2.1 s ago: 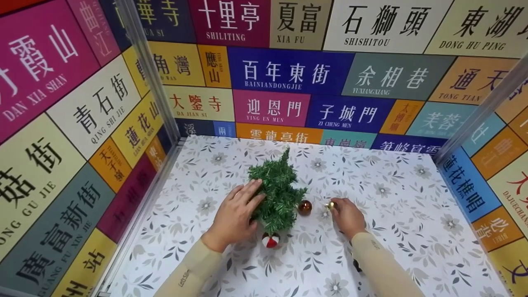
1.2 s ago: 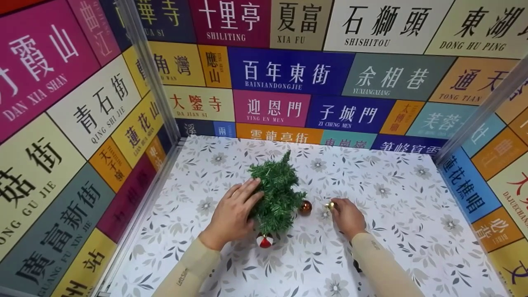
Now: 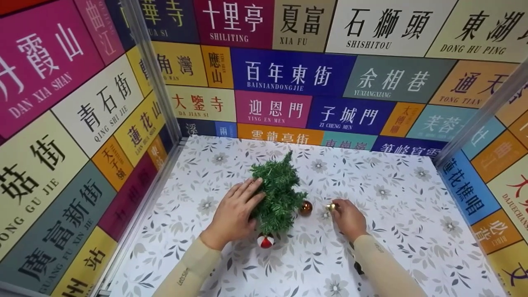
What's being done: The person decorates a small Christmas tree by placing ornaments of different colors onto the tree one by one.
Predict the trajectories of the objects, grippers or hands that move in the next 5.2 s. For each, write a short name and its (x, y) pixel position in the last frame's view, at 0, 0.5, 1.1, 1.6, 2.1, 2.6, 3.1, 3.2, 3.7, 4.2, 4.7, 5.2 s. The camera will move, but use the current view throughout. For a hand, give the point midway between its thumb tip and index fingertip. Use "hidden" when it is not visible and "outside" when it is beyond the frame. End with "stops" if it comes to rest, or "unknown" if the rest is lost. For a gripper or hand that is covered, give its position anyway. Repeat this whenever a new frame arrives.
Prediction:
small gold ball ornament: (332, 207) (327, 207) (313, 217) (300, 223) (297, 226) hidden hidden hidden hidden (285, 228) stops
left hand: (264, 200) (269, 201) (280, 212) (293, 219) (287, 219) (287, 220) (290, 220) (290, 220) (290, 219) (284, 210) (282, 204) (281, 204)
right hand: (337, 203) (333, 205) (318, 214) (306, 221) (302, 224) (296, 226) (291, 227) (291, 227) (292, 226) (294, 214) stops

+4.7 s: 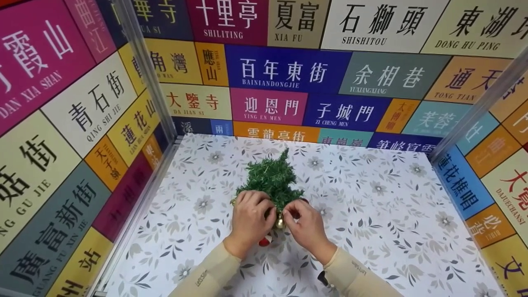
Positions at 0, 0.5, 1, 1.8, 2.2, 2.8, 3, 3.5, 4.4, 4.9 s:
right hand: (290, 208) (289, 211) (289, 213) (292, 213) (301, 215) (323, 220) (326, 219) (321, 209) (313, 201) (308, 200)

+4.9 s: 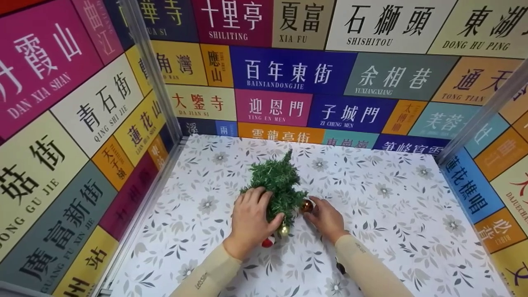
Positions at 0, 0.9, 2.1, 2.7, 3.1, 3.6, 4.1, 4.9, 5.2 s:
left hand: (282, 199) (280, 198) (275, 199) (272, 199) (269, 198) (265, 198) (263, 197) (266, 198) (267, 199)

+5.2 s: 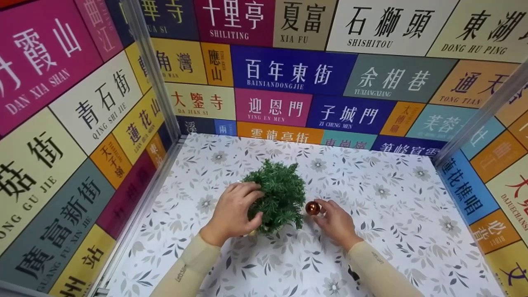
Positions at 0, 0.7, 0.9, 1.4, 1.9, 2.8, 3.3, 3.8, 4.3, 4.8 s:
shiny copper ball ornament: (313, 208) (313, 214) (312, 216) (306, 222) (300, 226) (292, 228) (284, 232) (303, 242) (306, 241) (298, 243)
left hand: (267, 199) (270, 202) (272, 204) (280, 213) (300, 223) (299, 224) (291, 227) (291, 228) (293, 224) (300, 225)
right hand: (319, 205) (320, 211) (319, 214) (313, 219) (306, 223) (304, 226) (309, 226) (306, 225) (307, 224) (300, 224)

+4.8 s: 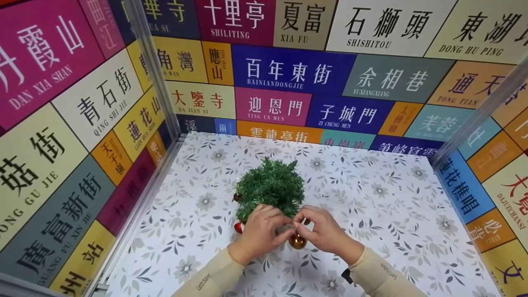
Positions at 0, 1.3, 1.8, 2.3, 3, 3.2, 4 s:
shiny copper ball ornament: (297, 239) (292, 230) (293, 225) (294, 225) (291, 229) stops
left hand: (298, 222) (291, 216) (293, 208) (292, 205) (286, 209) stops
right hand: (299, 220) (302, 218) (302, 211) (300, 207) (298, 214) stops

